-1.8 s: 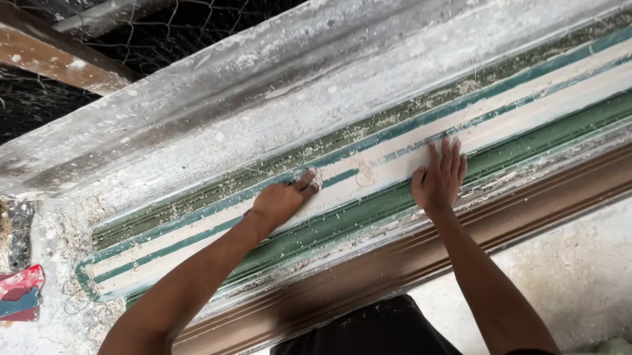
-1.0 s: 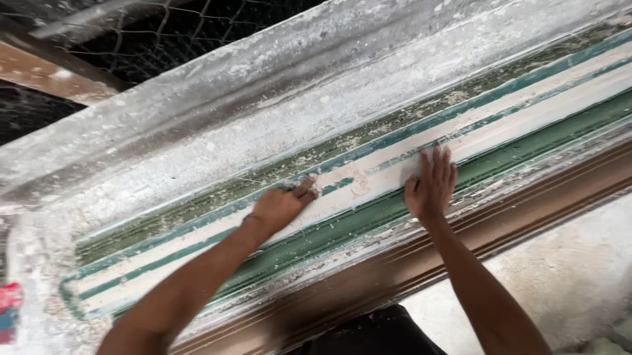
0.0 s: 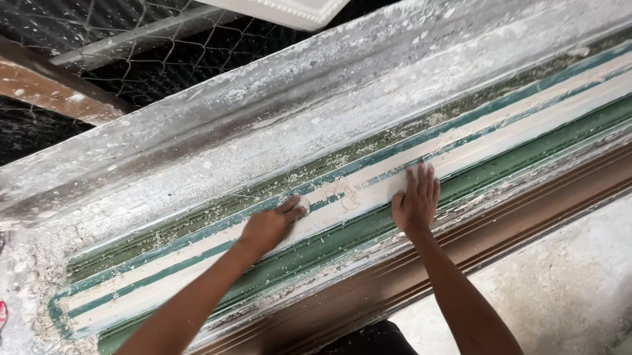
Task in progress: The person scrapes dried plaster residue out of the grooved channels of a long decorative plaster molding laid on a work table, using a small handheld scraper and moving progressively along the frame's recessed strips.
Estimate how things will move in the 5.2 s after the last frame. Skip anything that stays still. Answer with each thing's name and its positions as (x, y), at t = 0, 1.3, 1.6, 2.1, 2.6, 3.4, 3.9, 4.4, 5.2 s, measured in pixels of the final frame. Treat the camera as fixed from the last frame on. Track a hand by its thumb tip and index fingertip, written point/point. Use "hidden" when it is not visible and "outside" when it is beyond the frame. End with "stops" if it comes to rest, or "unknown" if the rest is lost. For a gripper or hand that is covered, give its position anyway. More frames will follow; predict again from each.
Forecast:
small metal scraper with purple handle: (293, 207) (414, 194) (390, 178) (393, 174) (369, 184) (377, 178) (344, 193) (338, 193) (402, 172)
left hand: (286, 225)/(300, 212) (419, 214)/(402, 195) (392, 189)/(375, 176) (383, 188)/(365, 182) (381, 189)/(360, 183) (369, 191)/(350, 186) (349, 198)/(332, 194) (342, 203)/(325, 199) (401, 189)/(384, 170)
right hand: (401, 190)/(411, 166) (431, 204)/(415, 187) (404, 184)/(389, 172) (398, 184)/(379, 175) (389, 186)/(371, 177) (384, 185)/(363, 175) (362, 192)/(342, 184) (352, 196)/(337, 188) (413, 183)/(400, 166)

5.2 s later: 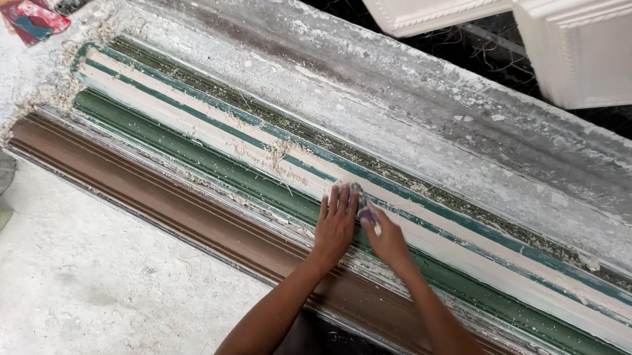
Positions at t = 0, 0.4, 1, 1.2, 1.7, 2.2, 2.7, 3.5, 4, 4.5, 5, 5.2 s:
small metal scraper with purple handle: (362, 205) (351, 186) (350, 185) (338, 179) (332, 176) (329, 177) (328, 177) (305, 164) (311, 169) (316, 184) (341, 207) (326, 197)
left hand: (348, 215)/(350, 189) (337, 188)/(336, 168) (338, 188)/(331, 168) (335, 186)/(328, 166) (330, 183)/(322, 164) (320, 182)/(312, 162) (318, 180)/(309, 158) (301, 170)/(292, 151) (304, 178)/(296, 153) (307, 191)/(308, 167) (326, 217)/(333, 195) (324, 208)/(326, 186)
right hand: (361, 220)/(367, 203) (349, 195)/(350, 177) (348, 193)/(347, 174) (345, 190)/(343, 171) (339, 189)/(337, 170) (326, 186)/(325, 168) (324, 182)/(323, 163) (308, 173)/(306, 155) (310, 175)/(309, 157) (316, 196)/(322, 179) (337, 230)/(348, 220) (300, 244)/(312, 219)

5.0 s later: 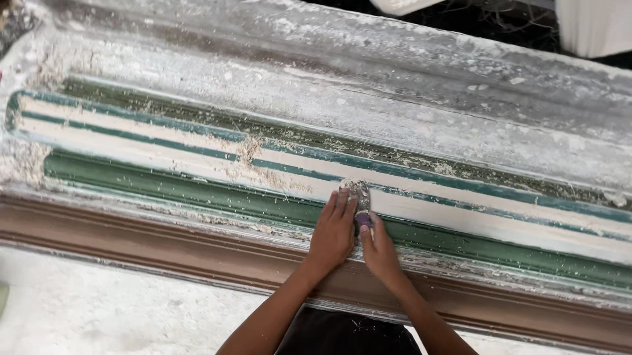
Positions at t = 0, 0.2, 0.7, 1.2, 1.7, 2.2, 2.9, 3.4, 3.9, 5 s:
small metal scraper with purple handle: (362, 206) (347, 202) (300, 169) (305, 168) (293, 171) (314, 185) (359, 194) (367, 197) (318, 185) (328, 180)
left hand: (353, 222)/(354, 197) (350, 215)/(344, 190) (272, 173)/(308, 181) (282, 168)/(320, 180) (272, 172)/(310, 183) (297, 195)/(323, 200) (344, 201)/(370, 208) (352, 203)/(381, 209) (293, 189)/(324, 192) (305, 182)/(343, 191)
right hand: (364, 229)/(370, 214) (334, 257)/(338, 227) (470, 230)/(489, 217) (476, 237)/(496, 225) (476, 237)/(495, 224) (475, 237)/(495, 225) (478, 237)/(497, 225) (476, 238)/(495, 225) (460, 213)/(480, 200) (464, 249)/(479, 233)

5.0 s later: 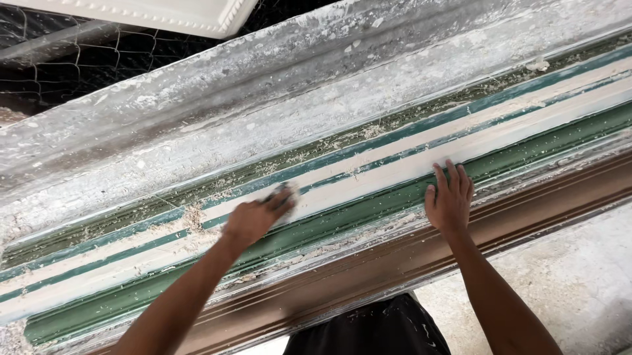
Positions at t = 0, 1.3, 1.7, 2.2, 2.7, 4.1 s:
small metal scraper with purple handle: (278, 197) (431, 140) (531, 103) (571, 93) (546, 100) (594, 84)
left hand: (260, 212)/(297, 199) (424, 156)/(435, 151) (531, 107)/(545, 101) (567, 104)/(576, 97) (537, 111)/(556, 106) (591, 99)/(608, 89)
right hand: (431, 185)/(435, 163) (414, 196)/(422, 176) (557, 172)/(553, 167) (587, 146)/(576, 143) outside outside

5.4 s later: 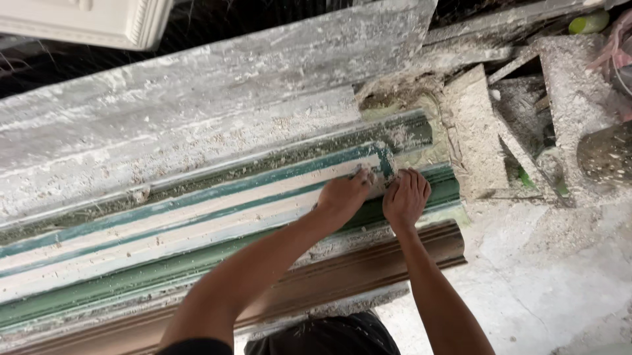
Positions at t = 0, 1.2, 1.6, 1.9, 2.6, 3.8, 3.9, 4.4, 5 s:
small metal scraper with purple handle: (361, 177) (346, 199) (250, 225) (192, 266) outside (6, 275) (31, 264) (46, 266) (52, 267)
left hand: (359, 192)/(376, 172) (338, 222)/(353, 202) (259, 245)/(252, 224) (210, 282)/(193, 263) outside outside/(23, 271) (9, 279)/(40, 267) (27, 278)/(56, 270) (39, 279)/(67, 269)
right hand: (398, 179)/(400, 171) (398, 173)/(399, 166) (398, 164)/(401, 153) (291, 209)/(291, 203) (93, 331)/(98, 323) (134, 259)/(143, 243) (135, 260)/(142, 246) (146, 260)/(150, 246) (142, 264)/(148, 249)

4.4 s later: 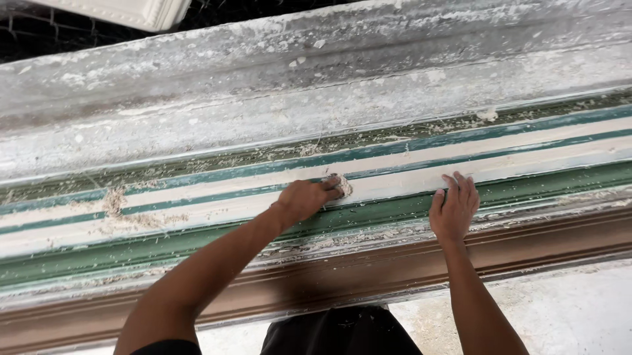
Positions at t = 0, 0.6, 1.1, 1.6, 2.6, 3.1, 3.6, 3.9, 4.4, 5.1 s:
small metal scraper with purple handle: (332, 185) (328, 189) (341, 187) (348, 186) (387, 181) (415, 176) (398, 179) (385, 184) (393, 180) (418, 176)
left hand: (313, 196)/(340, 191) (317, 199)/(342, 193) (333, 197)/(355, 192) (336, 198)/(355, 193) (373, 195)/(392, 188) (403, 188)/(419, 184) (386, 189)/(410, 182) (374, 195)/(400, 184) (383, 190)/(407, 183) (400, 183)/(427, 178)
right hand: (440, 190)/(445, 177) (435, 194)/(445, 179) (432, 194)/(446, 180) (431, 194)/(445, 179) (435, 196)/(444, 183) (437, 195)/(446, 182) (489, 193)/(488, 181) (556, 171)/(566, 156) (544, 176)/(558, 160) (543, 175)/(559, 158)

